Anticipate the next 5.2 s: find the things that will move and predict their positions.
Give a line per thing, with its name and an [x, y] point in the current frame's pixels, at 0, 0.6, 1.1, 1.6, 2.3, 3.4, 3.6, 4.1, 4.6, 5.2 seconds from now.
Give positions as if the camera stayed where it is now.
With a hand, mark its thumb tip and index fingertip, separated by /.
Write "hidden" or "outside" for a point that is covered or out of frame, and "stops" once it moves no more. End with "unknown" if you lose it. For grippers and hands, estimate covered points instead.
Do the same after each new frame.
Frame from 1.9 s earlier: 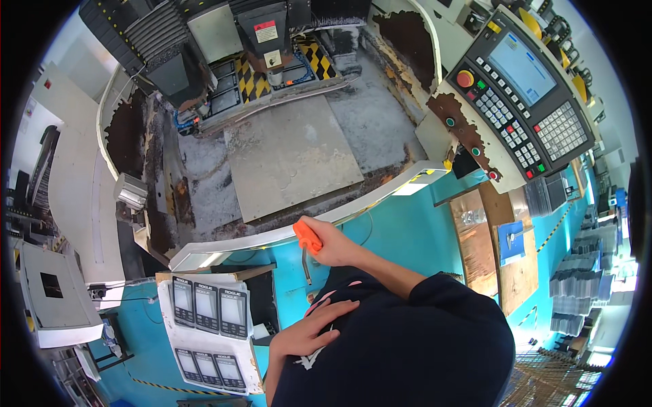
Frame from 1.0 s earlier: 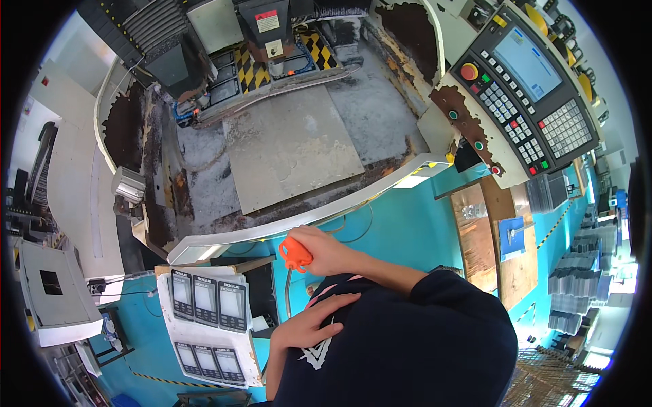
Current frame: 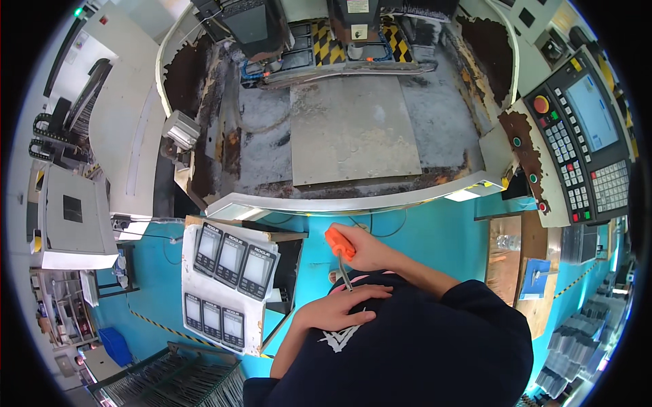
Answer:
orange air blow gun: [339, 244] [327, 252] [311, 262] [336, 251] [333, 255] [319, 262] [321, 260] [305, 267] [314, 246] [330, 230]
left hand: [374, 317]/[389, 292] [375, 314]/[390, 291] [372, 314]/[385, 289] [379, 313]/[388, 285] [376, 310]/[384, 285] [375, 313]/[385, 289] [374, 313]/[385, 288] [369, 312]/[380, 289] [356, 302]/[361, 288] [336, 272]/[335, 254]
right hand: [331, 255]/[330, 244] [324, 266]/[319, 252] [317, 276]/[314, 259] [331, 264]/[329, 253] [328, 267]/[328, 258] [322, 272]/[318, 258] [322, 271]/[319, 257] [307, 280]/[304, 266] [315, 258]/[303, 245] [327, 248]/[315, 218]

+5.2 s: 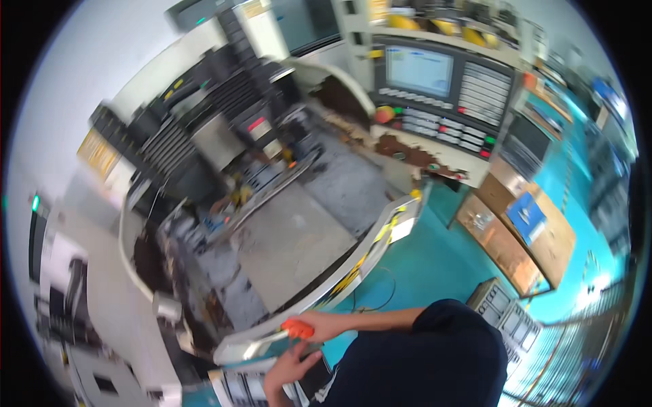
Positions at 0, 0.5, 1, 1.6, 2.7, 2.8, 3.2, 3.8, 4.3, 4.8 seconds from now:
orange air blow gun: [297, 329] [337, 264] [320, 278] [323, 360] [307, 388] [301, 385] [304, 327] [320, 293] [298, 314] [293, 337]
left hand: [320, 354]/[316, 343] [319, 353]/[323, 346] [285, 388]/[290, 386] [293, 383]/[287, 387] [267, 379]/[269, 377] [262, 372]/[266, 368] [307, 322]/[320, 318] [311, 301]/[320, 294] [259, 306]/[267, 306] [249, 385]/[245, 386]
right hand: [302, 341]/[283, 327] [329, 280]/[322, 268] [316, 291]/[311, 278] [331, 364]/[326, 354] [316, 393]/[310, 385] [307, 389]/[299, 381] [309, 339]/[296, 333] [311, 303]/[304, 292] [293, 323]/[289, 317] [296, 340]/[305, 328]

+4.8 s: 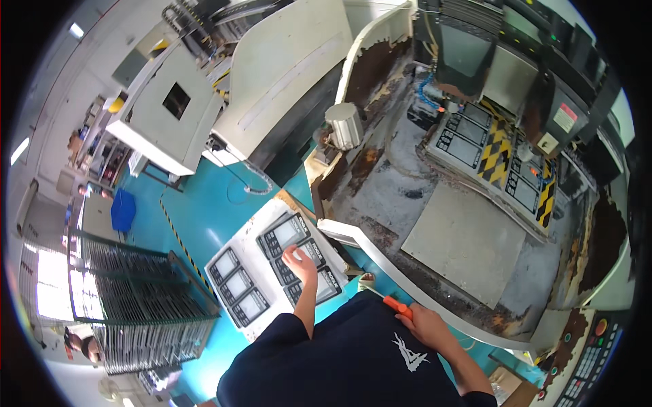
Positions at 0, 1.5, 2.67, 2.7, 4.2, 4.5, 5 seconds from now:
orange air blow gun: [398, 307] [490, 237] [495, 241] [497, 243] [547, 290] [526, 305] [524, 269]
left hand: [301, 249]/[296, 245] [374, 204]/[366, 198] [370, 206]/[367, 210] [370, 206]/[367, 209] [368, 205]/[362, 210] [368, 212]/[362, 217] [368, 206]/[363, 211]
right hand: [398, 317]/[412, 315] [490, 253]/[504, 258] [497, 254]/[519, 255] [500, 257]/[521, 259] [543, 302]/[548, 307] [527, 314]/[529, 312] [523, 284]/[527, 284]

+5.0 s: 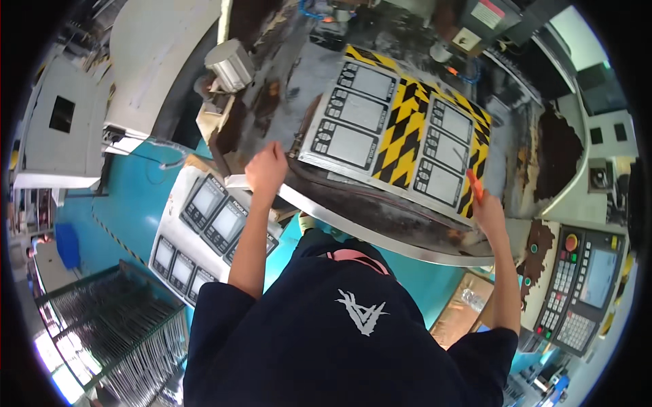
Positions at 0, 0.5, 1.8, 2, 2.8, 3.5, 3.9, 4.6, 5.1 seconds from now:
orange air blow gun: [475, 184] [484, 190] [409, 213] [420, 191] [429, 136] [400, 196] [379, 188] [353, 159] [363, 165]
right hand: [476, 200]/[481, 200] [478, 205]/[481, 212] [411, 226]/[417, 234] [413, 205]/[423, 213] [416, 148]/[417, 164] [397, 206]/[413, 218] [376, 198]/[394, 207] [353, 165]/[370, 175] [361, 173]/[377, 181]

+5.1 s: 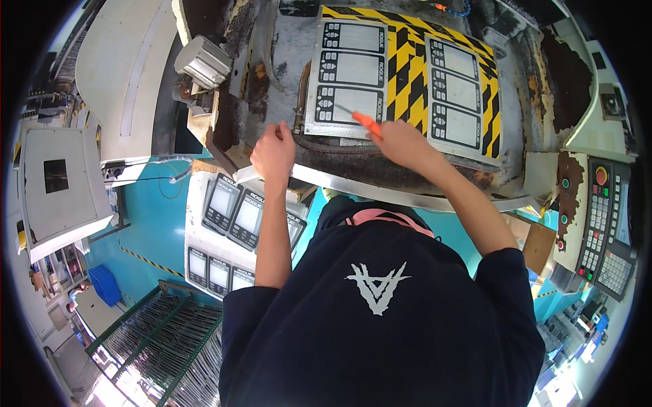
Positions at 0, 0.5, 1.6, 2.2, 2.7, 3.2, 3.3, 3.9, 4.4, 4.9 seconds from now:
orange air blow gun: [368, 124] [366, 136] [416, 121] [419, 148] [414, 157] [411, 143] [422, 125] [360, 84] [374, 73] [374, 78]
right hand: [369, 133]/[388, 137] [369, 148]/[388, 150] [411, 135]/[431, 147] [415, 159]/[433, 166] [414, 170]/[430, 171] [413, 152]/[428, 157] [422, 137]/[437, 145] [361, 95]/[377, 103] [368, 88]/[385, 99] [371, 93]/[389, 105]

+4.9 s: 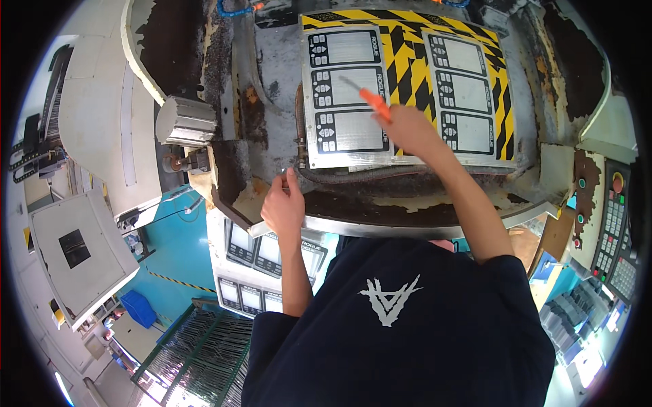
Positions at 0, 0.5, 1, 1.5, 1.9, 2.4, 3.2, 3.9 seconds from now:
orange air blow gun: [375, 104] [428, 120] [400, 107] [432, 138] [396, 172] [395, 138] [357, 86] [356, 69]
right hand: [374, 124]/[395, 131] [427, 134]/[446, 142] [401, 119]/[421, 131] [428, 151]/[443, 158] [398, 182]/[415, 182] [393, 151]/[412, 157] [359, 99]/[379, 101] [359, 75]/[374, 83]

